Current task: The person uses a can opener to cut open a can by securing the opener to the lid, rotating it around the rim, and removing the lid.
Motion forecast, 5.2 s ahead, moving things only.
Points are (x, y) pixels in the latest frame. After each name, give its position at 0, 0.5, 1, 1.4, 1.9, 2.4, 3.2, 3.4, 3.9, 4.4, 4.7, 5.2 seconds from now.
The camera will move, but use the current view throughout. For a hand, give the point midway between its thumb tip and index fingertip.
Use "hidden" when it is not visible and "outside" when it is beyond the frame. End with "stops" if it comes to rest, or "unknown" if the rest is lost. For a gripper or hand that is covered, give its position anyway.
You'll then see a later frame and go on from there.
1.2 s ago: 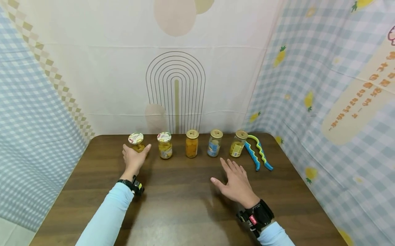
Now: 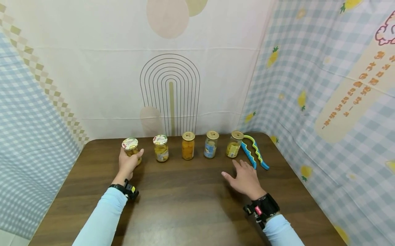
glass jar of yellow fruit: (132, 152) (139, 164) (146, 178) (153, 182) (160, 185) (158, 185) (169, 180) (173, 176) (178, 171) (179, 175) stops
white patterned jar lid: (130, 143) (136, 154) (144, 166) (150, 171) (159, 174) (156, 174) (168, 168) (173, 163) (181, 160) (182, 163) stops
blue and green jar opener: (254, 151) (251, 147) (251, 148) (251, 148) (251, 148) (256, 143) (235, 135) (216, 139) (184, 157) (182, 162) stops
left hand: (137, 145) (147, 157) (157, 172) (164, 178) (170, 179) (167, 178) (178, 173) (182, 168) (187, 167) (188, 171) stops
right hand: (230, 165) (251, 155) (252, 163) (254, 164) (254, 162) (257, 156) (242, 155) (228, 162) (204, 177) (201, 180) (202, 183) (200, 169)

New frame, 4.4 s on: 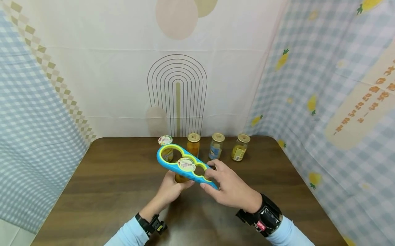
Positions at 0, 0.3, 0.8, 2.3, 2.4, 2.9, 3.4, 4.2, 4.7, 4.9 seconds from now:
glass jar of yellow fruit: (183, 177) (181, 177) (183, 177) (182, 180) (182, 180) (183, 183) (183, 186) (176, 182) (156, 178) (153, 178)
white patterned jar lid: (186, 165) (186, 165) (188, 165) (183, 164) (184, 164) (182, 167) (182, 169) (187, 164) (203, 153) (205, 153)
blue and green jar opener: (186, 165) (186, 165) (186, 165) (182, 164) (181, 164) (179, 168) (179, 171) (184, 164) (201, 153) (203, 153)
left hand: (193, 173) (193, 173) (193, 175) (192, 171) (193, 172) (192, 178) (192, 179) (187, 181) (169, 178) (163, 178)
right hand: (205, 184) (206, 186) (205, 171) (201, 163) (201, 163) (200, 163) (200, 165) (203, 162) (217, 155) (219, 155)

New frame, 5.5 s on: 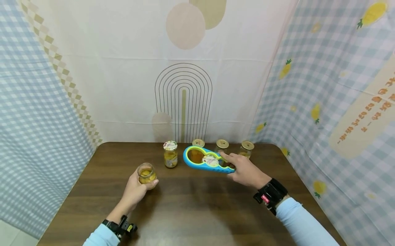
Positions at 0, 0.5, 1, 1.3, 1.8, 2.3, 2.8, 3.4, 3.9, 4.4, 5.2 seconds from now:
glass jar of yellow fruit: (147, 176) (144, 167) (145, 163) (146, 161) (147, 153) (147, 152) (146, 154) stops
white patterned jar lid: (210, 161) (211, 164) (209, 167) (205, 169) (202, 171) (203, 171) (205, 169) (206, 168) (205, 167) (195, 168) (192, 170)
blue and green jar opener: (209, 161) (209, 164) (207, 167) (203, 169) (200, 170) (201, 170) (204, 168) (204, 167) (203, 167) (193, 167) (189, 169)
left hand: (156, 174) (152, 164) (152, 162) (153, 159) (153, 150) (153, 150) (149, 153) (159, 172) (168, 176) (188, 165) (188, 164)
right hand: (225, 163) (225, 166) (223, 168) (220, 170) (216, 171) (217, 171) (219, 169) (219, 169) (218, 168) (209, 167) (205, 168)

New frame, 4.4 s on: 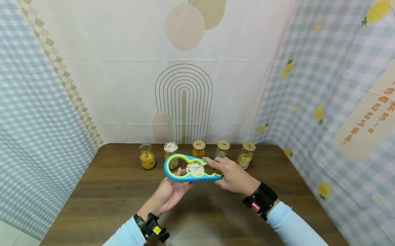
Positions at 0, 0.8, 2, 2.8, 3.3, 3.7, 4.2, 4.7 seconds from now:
white patterned jar lid: (196, 169) (192, 172) (152, 173) (145, 187) (144, 189) (141, 182) stops
blue and green jar opener: (193, 169) (189, 171) (226, 150) (229, 152) (227, 154) (226, 154) stops
left hand: (188, 166) (189, 165) (154, 167) (151, 185) (148, 189) (147, 183) stops
right hand: (210, 169) (206, 170) (238, 155) (241, 158) (239, 160) (238, 160) (238, 160) (235, 160)

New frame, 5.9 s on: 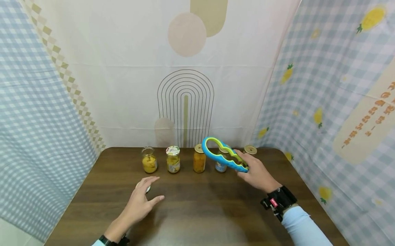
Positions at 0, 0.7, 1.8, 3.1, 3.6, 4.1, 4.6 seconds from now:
blue and green jar opener: (225, 154) (221, 155) (218, 156) (217, 156) (195, 168) (189, 171) (190, 173)
labeled glass jar of yellow fruit: (173, 162) (173, 162) (173, 160) (180, 183) (184, 181) (186, 185) (187, 186)
white patterned jar lid: (173, 150) (173, 150) (173, 151) (180, 172) (186, 169) (190, 172) (191, 173)
left hand: (164, 186) (172, 167) (175, 155) (186, 175) (191, 177) stops
right hand: (236, 160) (233, 160) (232, 162) (229, 161) (212, 170) (206, 173) (206, 175)

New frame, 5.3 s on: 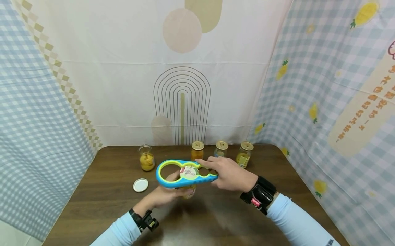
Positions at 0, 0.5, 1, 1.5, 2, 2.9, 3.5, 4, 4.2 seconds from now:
blue and green jar opener: (187, 173) (186, 178) (189, 170) (207, 155) (207, 155) (205, 159) (201, 162) stops
labeled glass jar of yellow fruit: (188, 189) (188, 194) (186, 189) (174, 182) (174, 177) (172, 163) (172, 158) stops
white patterned jar lid: (189, 172) (189, 177) (191, 169) (208, 155) (209, 156) (207, 160) (203, 163) stops
left hand: (195, 180) (194, 185) (192, 184) (181, 180) (180, 173) (174, 158) stops
right hand: (206, 170) (206, 172) (207, 167) (220, 157) (222, 158) (222, 161) (217, 163) stops

